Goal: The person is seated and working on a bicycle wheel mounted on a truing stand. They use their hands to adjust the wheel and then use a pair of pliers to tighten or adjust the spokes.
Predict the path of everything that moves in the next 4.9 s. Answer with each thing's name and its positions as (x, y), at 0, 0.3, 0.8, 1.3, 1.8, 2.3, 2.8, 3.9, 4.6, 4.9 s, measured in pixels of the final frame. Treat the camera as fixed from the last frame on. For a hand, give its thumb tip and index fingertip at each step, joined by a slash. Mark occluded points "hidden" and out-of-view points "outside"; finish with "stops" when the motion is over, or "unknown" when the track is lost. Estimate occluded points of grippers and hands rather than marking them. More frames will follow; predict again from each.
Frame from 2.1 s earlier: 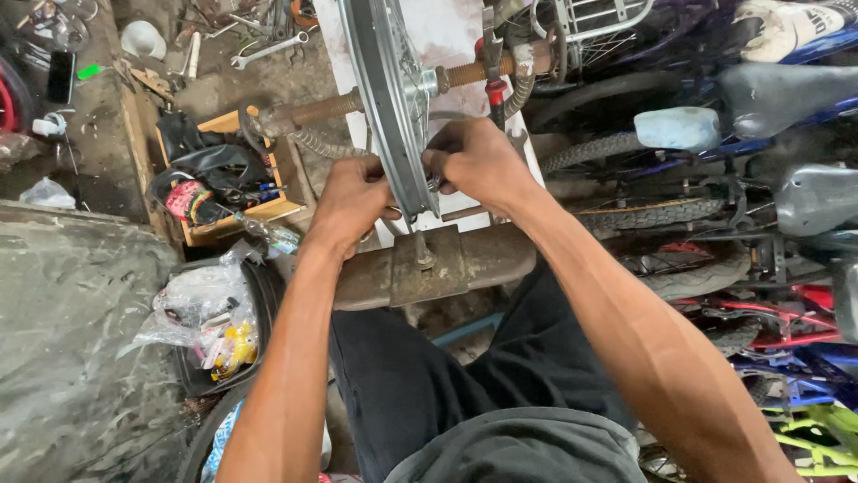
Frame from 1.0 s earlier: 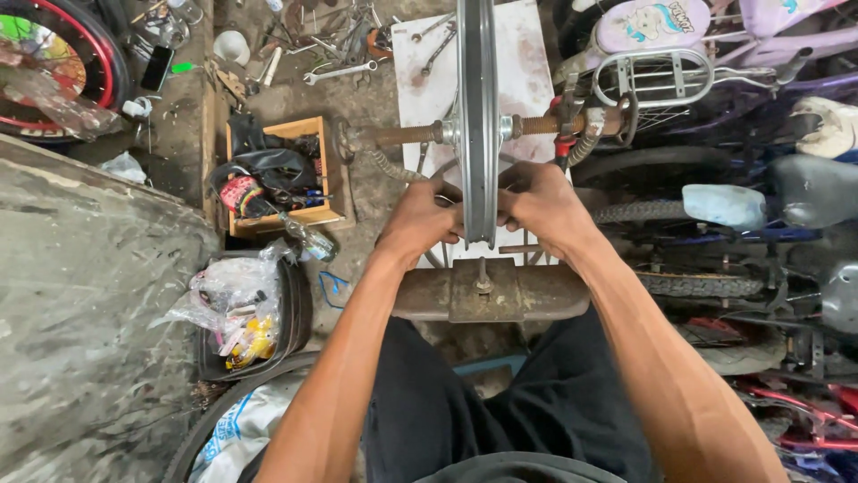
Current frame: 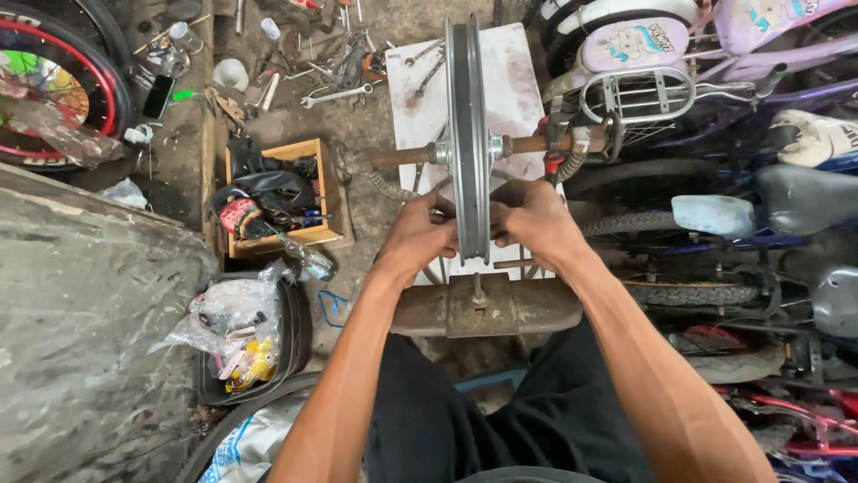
small round metal spoke wrench: hidden hidden hidden hidden (496, 236) hidden hidden (484, 228) stops
right hand: (484, 208)/(482, 210) (485, 205)/(483, 206) (482, 211)/(482, 211) (482, 213)/(484, 211) (483, 214)/(487, 213) (487, 205)/(480, 191) (486, 205)/(485, 211) (488, 216)/(478, 215) (482, 212)/(479, 212) (487, 206)/(484, 210)

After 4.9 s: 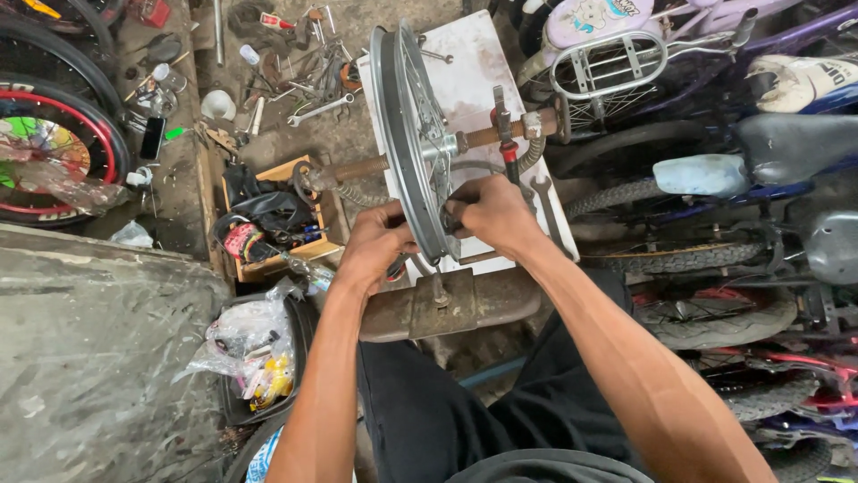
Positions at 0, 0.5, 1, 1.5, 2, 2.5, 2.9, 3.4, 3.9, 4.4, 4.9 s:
small round metal spoke wrench: (450, 221) (449, 218) (449, 225) (452, 205) (460, 195) (451, 217) (445, 216) (446, 222) hidden hidden hidden
right hand: (450, 205)/(450, 208) (447, 209)/(444, 202) (442, 213)/(444, 209) (457, 190)/(454, 188) (470, 185)/(462, 179) (449, 202)/(445, 197) (448, 206)/(444, 199) (442, 212)/(444, 205) (442, 216)/(445, 208) (441, 222)/(442, 215) (444, 226)/(442, 219)

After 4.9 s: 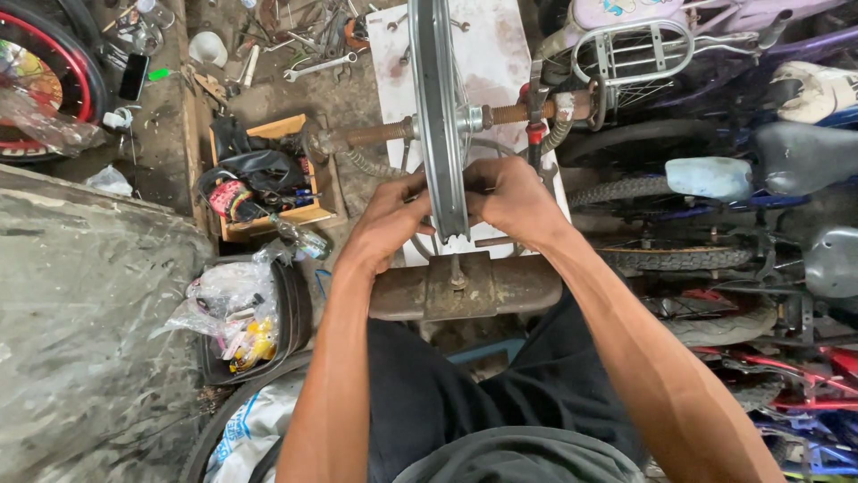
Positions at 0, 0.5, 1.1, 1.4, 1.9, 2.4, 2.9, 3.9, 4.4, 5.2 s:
left hand: (443, 186)/(453, 180) (430, 176)/(441, 187) (448, 187)/(446, 190) (450, 186)/(452, 180) (439, 171)/(452, 182) (436, 182)/(439, 180) (453, 185)/(453, 189) (450, 203)/(459, 204) (444, 194)/(455, 190) (445, 190)/(451, 171)
right hand: (458, 199)/(454, 192) (467, 186)/(457, 180) (466, 182)/(457, 179) (460, 190)/(454, 177) (463, 200)/(455, 190) (465, 182)/(453, 176) (460, 202)/(449, 179) (483, 173)/(475, 166) (478, 171)/(477, 162) (470, 174)/(473, 170)

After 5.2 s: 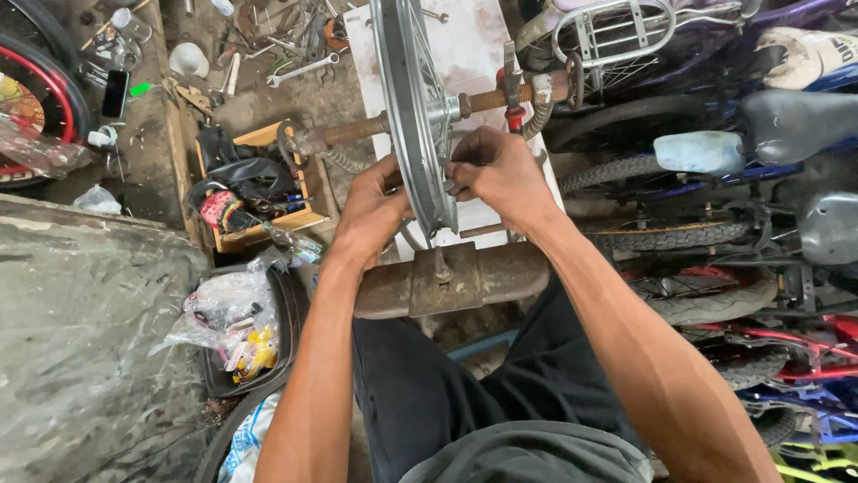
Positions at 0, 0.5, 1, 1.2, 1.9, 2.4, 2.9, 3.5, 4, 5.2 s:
small round metal spoke wrench: (450, 184) (447, 189) (452, 187) (452, 187) (452, 186) (453, 188) (455, 189) (454, 186) (453, 183) (467, 173)
left hand: (424, 186)/(430, 166) (427, 191)/(434, 175) (421, 186)/(430, 186) (426, 188)/(434, 176) (424, 187)/(430, 174) (432, 191)/(434, 175) (426, 185)/(428, 187) (426, 196)/(429, 185) (426, 190)/(434, 180) (435, 186)/(438, 172)
right hand: (449, 168)/(452, 163) (450, 185)/(445, 169) (453, 169)/(445, 163) (447, 157)/(442, 148) (450, 174)/(445, 159) (441, 169)/(442, 174) (453, 180)/(444, 176) (441, 173)/(439, 172) (453, 171)/(443, 163) (472, 164)/(455, 154)

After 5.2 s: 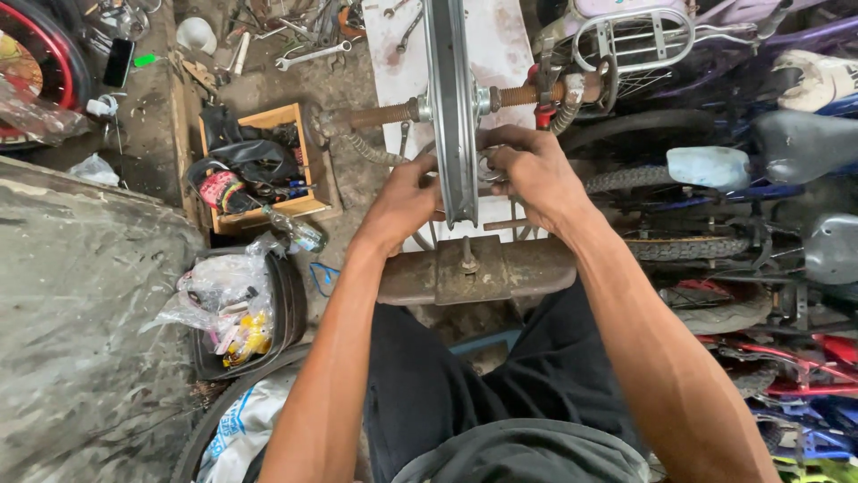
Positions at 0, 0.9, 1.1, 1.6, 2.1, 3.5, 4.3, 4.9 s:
small round metal spoke wrench: (488, 166) (480, 165) (474, 161) (475, 168) hidden hidden hidden (447, 188)
left hand: (455, 177)/(457, 164) (454, 184)/(446, 158) (454, 201)/(440, 164) (452, 202)/(453, 180) (449, 176)/(451, 183) (450, 178)/(453, 187) (459, 180)/(459, 191) (450, 163)/(454, 189)
right hand: (494, 158)/(476, 148) (481, 153)/(473, 138) (481, 156)/(473, 136) (478, 168)/(469, 142) (466, 190)/(458, 161) (463, 182)/(453, 171) (468, 176)/(456, 159) (468, 194)/(457, 168)

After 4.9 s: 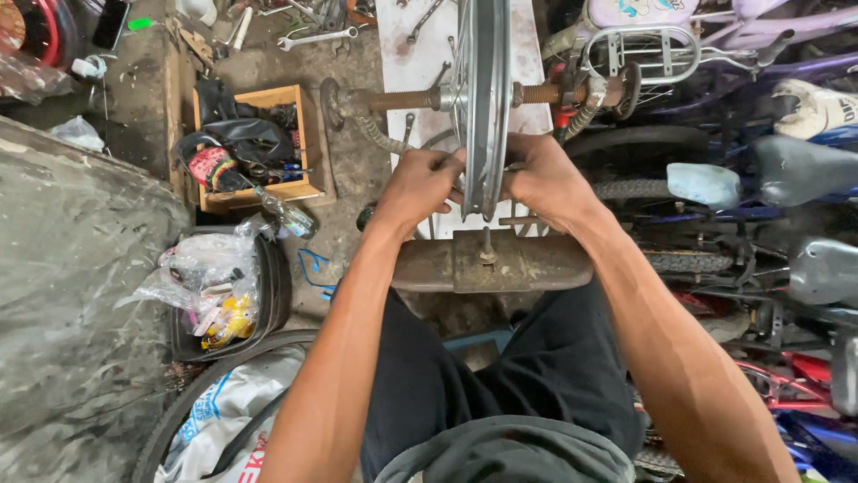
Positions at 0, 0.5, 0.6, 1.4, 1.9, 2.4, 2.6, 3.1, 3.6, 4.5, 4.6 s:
small round metal spoke wrench: (460, 177) (466, 177) (467, 177) (509, 146) (500, 161) (498, 172) (496, 182) hidden hidden hidden hidden
left hand: (465, 152)/(466, 179) (455, 159)/(464, 168) (457, 162)/(465, 167) (458, 165)/(461, 168) (471, 173)/(472, 164) (464, 178)/(469, 164) (470, 188)/(471, 174) (457, 199)/(465, 175) (466, 189)/(469, 181) (472, 184)/(478, 177) (477, 187)/(484, 180)
right hand: (484, 184)/(473, 157) (490, 177)/(486, 181) (481, 175)/(475, 174) (510, 144)/(504, 130) (503, 151)/(498, 136) (500, 164)/(496, 134) (498, 170)/(495, 130) (496, 156)/(487, 158) (502, 156)/(487, 158) (496, 172)/(495, 165) (502, 156)/(496, 161)

